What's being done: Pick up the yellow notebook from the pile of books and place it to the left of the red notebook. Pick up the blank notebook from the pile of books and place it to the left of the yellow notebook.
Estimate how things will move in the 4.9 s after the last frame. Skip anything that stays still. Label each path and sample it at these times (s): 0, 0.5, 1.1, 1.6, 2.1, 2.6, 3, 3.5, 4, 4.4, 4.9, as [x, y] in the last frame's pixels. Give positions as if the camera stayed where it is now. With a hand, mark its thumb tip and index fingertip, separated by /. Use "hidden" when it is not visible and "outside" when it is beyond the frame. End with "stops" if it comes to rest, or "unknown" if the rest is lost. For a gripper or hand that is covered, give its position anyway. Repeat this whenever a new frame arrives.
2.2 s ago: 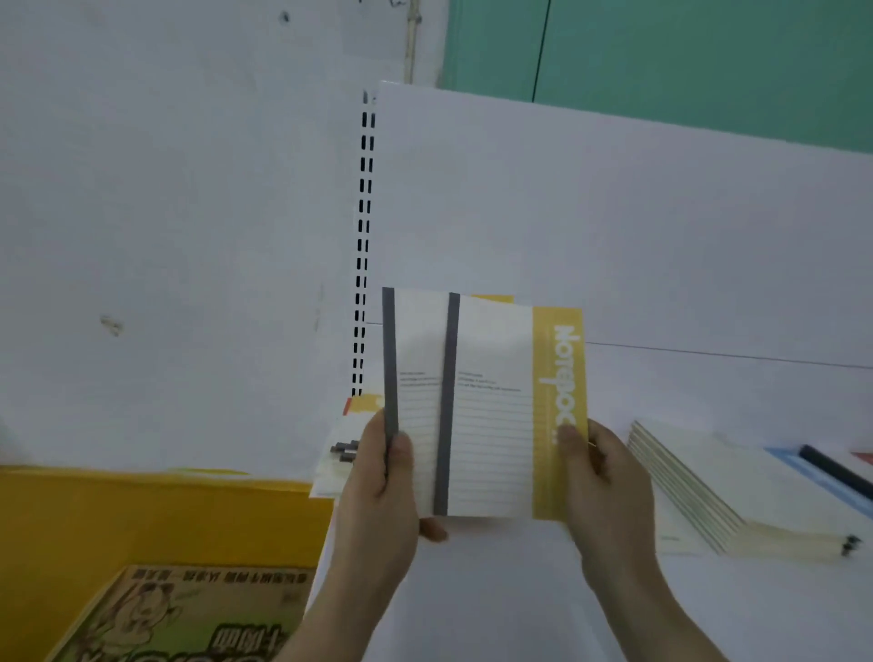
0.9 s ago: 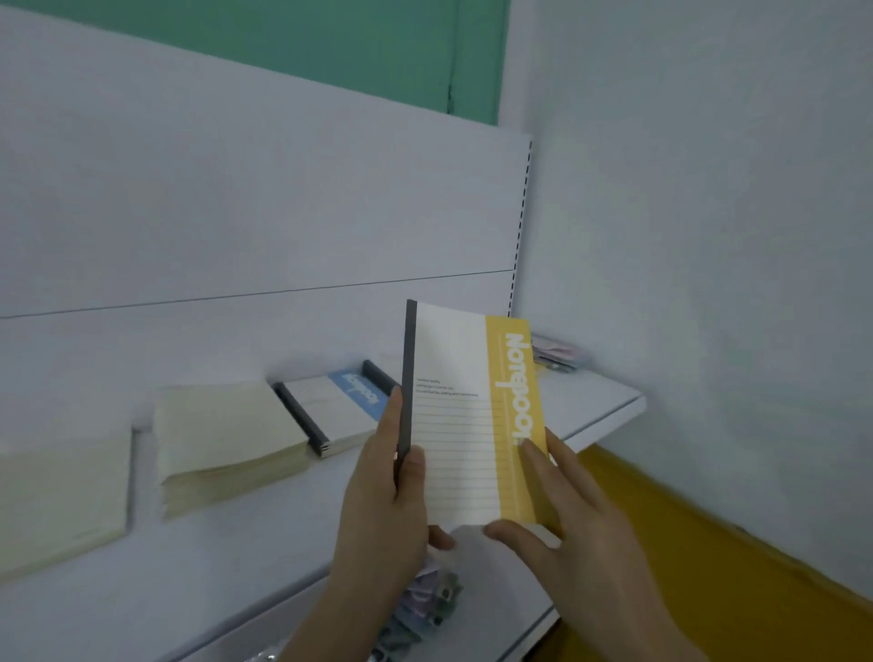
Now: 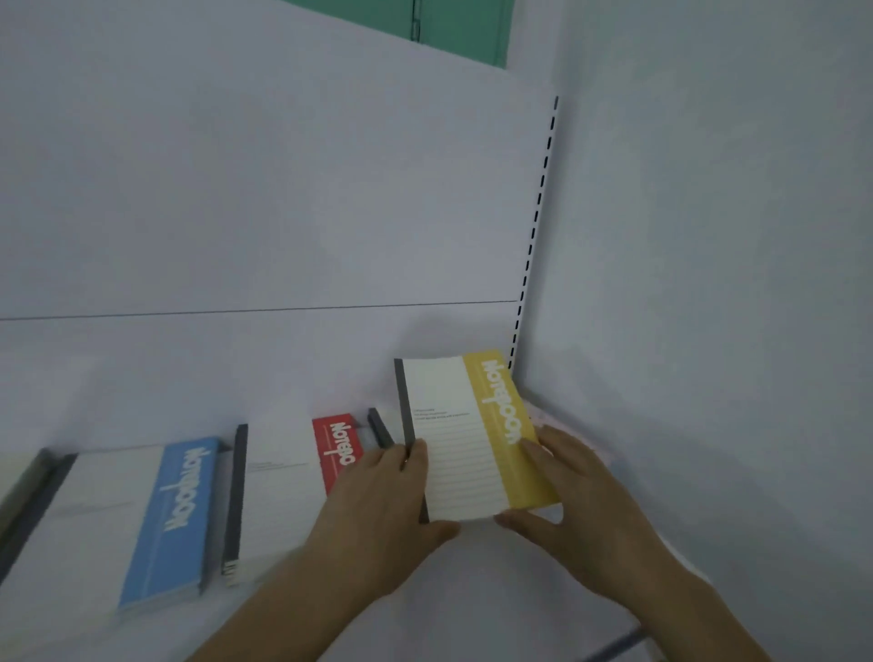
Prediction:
yellow-striped notebooks: [468, 434] [445, 449] [446, 448] [432, 444] stops
left hand: [463, 509]/[429, 417] [453, 503]/[408, 472] [450, 511]/[412, 483] [390, 483]/[342, 421] outside unknown
right hand: [493, 523]/[518, 453] [480, 494]/[477, 453] [488, 500]/[483, 451] [429, 496]/[423, 421] outside unknown

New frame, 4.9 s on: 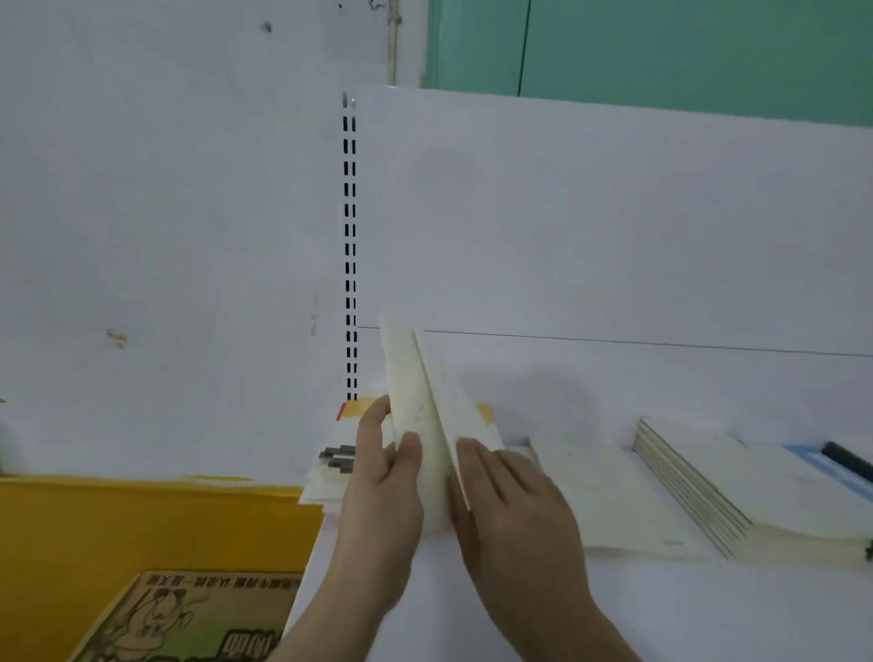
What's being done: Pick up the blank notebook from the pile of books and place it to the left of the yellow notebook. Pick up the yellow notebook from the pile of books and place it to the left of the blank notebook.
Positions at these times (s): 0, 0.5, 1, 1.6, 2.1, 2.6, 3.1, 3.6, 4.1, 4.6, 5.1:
cream patterned notebooks: [430, 423] [533, 434] [660, 484] [621, 487] [615, 487] [628, 491] stops
yellow-striped notebooks: hidden [404, 429] [404, 429] [404, 429] [404, 429] [404, 429] [404, 429] [454, 390] [391, 423] [364, 420] [437, 399]
left hand: [406, 427]/[400, 391] [504, 441]/[494, 397] [613, 470]/[592, 439] [596, 474]/[577, 492] [626, 554]/[569, 491] [638, 490]/[573, 450] [439, 470]/[406, 460] [466, 422]/[437, 388] [340, 437]/[326, 382] [318, 435]/[293, 381] [408, 433]/[383, 369]
right hand: [459, 478]/[471, 444] [513, 563]/[529, 472] [715, 532]/[732, 463] [678, 518]/[660, 495] [666, 552]/[657, 503] [633, 494]/[617, 465] [487, 460]/[477, 437] [489, 457]/[489, 461] [463, 458]/[470, 419] [513, 394]/[516, 416] [404, 509]/[406, 444]

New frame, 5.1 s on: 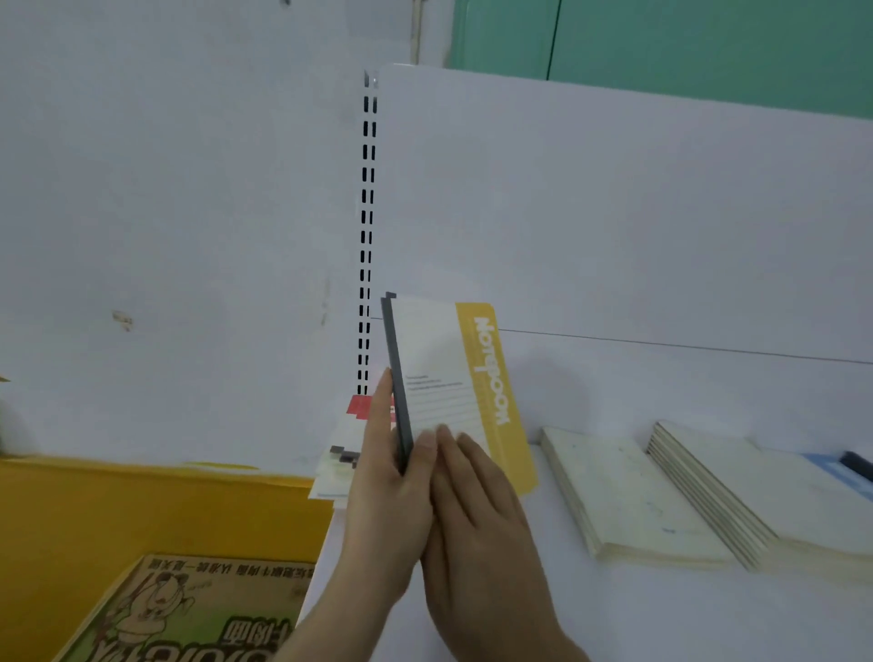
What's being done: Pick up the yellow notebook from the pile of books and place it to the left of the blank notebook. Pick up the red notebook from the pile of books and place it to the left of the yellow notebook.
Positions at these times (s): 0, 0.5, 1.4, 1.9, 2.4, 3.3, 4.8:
yellow-striped notebooks: [453, 396] [546, 436] outside outside outside outside outside
left hand: [427, 432]/[402, 364] [492, 449]/[467, 387] outside outside outside outside outside
right hand: [421, 511]/[424, 443] [553, 563]/[614, 458] outside outside outside outside outside

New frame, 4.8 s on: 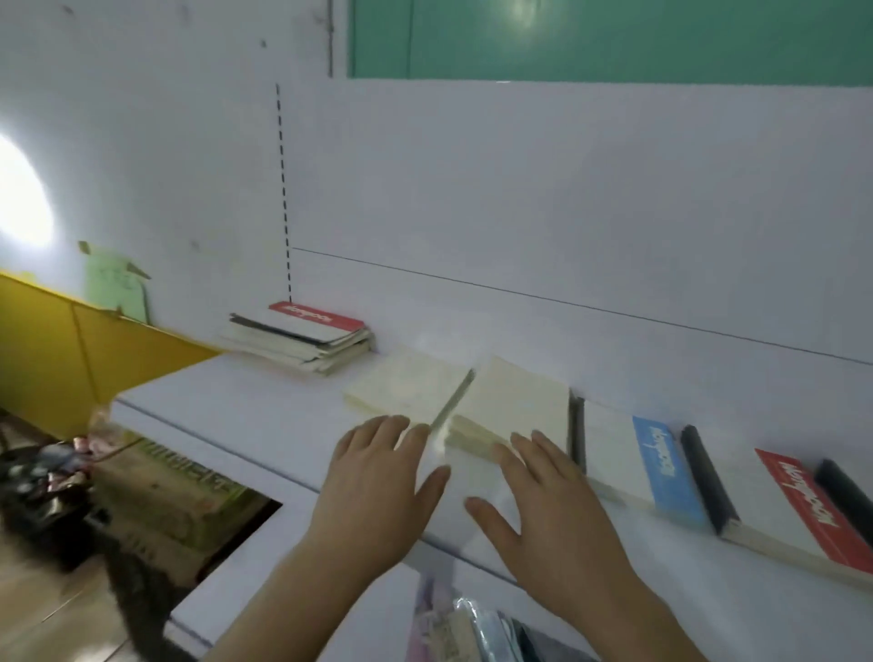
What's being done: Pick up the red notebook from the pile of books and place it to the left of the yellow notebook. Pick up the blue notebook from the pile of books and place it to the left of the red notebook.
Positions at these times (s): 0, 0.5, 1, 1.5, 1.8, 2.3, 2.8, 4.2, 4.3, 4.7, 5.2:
red-striped notebooks: [300, 322] [300, 322] [300, 322] [293, 297] [273, 304] [255, 305] [279, 287] [803, 534] [823, 537] [804, 494] [785, 495]
left hand: [447, 461]/[426, 434] [279, 367]/[273, 341] [272, 340]/[270, 313] [255, 300]/[257, 280] [211, 294]/[220, 271] [198, 296]/[206, 274] [227, 285]/[238, 268] [753, 631]/[733, 453] [775, 617]/[762, 471] [794, 550]/[745, 480] [786, 535]/[723, 504]
right hand: [477, 493]/[492, 434] [302, 367]/[331, 333] [306, 343]/[310, 343] [229, 335]/[253, 325] [306, 327]/[330, 306] [311, 316]/[323, 331] [220, 325]/[247, 318] [788, 650]/outside [810, 644]/outside [830, 562]/outside [834, 550]/[823, 516]

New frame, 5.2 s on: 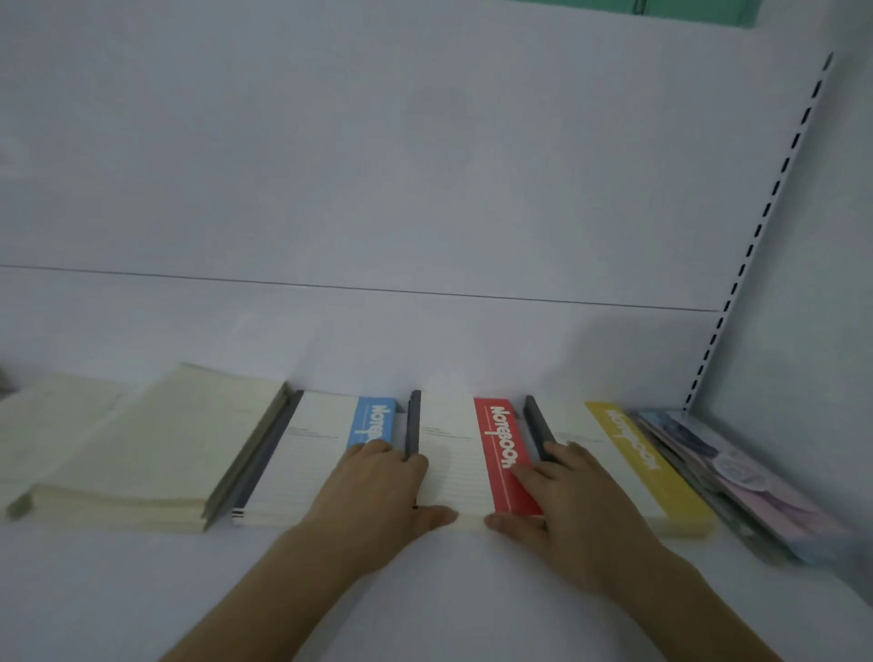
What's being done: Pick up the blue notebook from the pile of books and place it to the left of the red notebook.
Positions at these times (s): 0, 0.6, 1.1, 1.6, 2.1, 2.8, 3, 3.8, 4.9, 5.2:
left hand: [458, 506]/[413, 485] [446, 512]/[425, 463] [402, 488]/[380, 420] outside outside outside outside outside outside outside
right hand: [489, 512]/[504, 465] [486, 520]/[506, 477] [432, 513]/[443, 455] outside/[38, 521] outside outside outside outside outside outside

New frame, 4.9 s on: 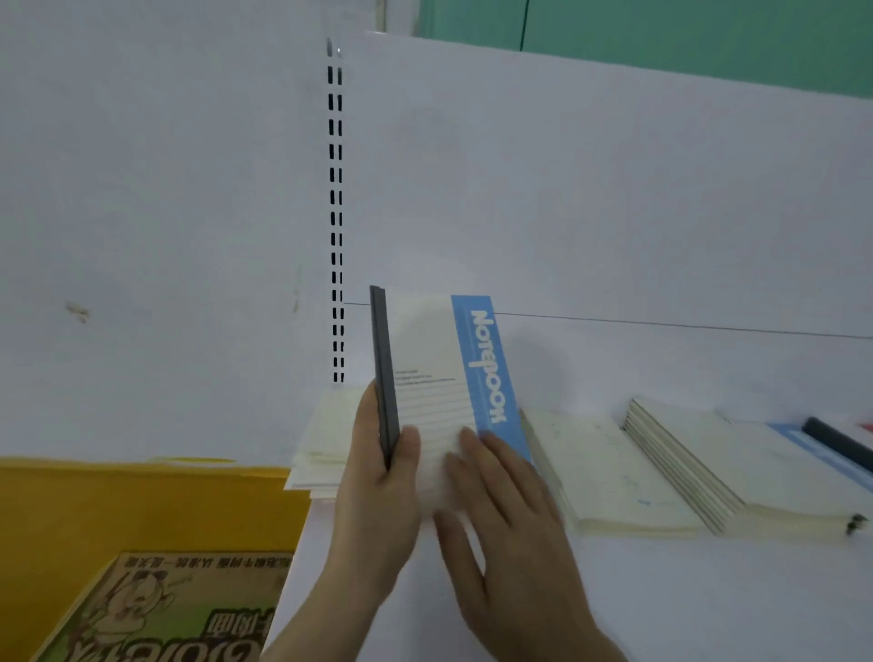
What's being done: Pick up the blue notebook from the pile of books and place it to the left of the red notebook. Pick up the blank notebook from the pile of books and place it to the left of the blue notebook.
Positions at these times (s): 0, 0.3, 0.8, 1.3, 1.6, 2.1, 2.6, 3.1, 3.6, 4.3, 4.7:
blue-striped notebooks: [447, 393] [548, 430] outside outside [850, 472] [793, 473] [781, 474] [781, 473] [782, 452] [782, 452] hidden
left hand: [408, 425]/[398, 369] [504, 451]/[482, 384] outside outside outside/[853, 466] outside/[798, 477] outside/[794, 473] outside/[822, 454] outside/[830, 477] [590, 599]/[532, 532] [454, 489]/[417, 437]
right hand: [441, 508]/[453, 449] [560, 563]/[619, 455] outside outside outside outside outside/[872, 489] outside outside [690, 626]/[623, 515] [484, 480]/[479, 421]

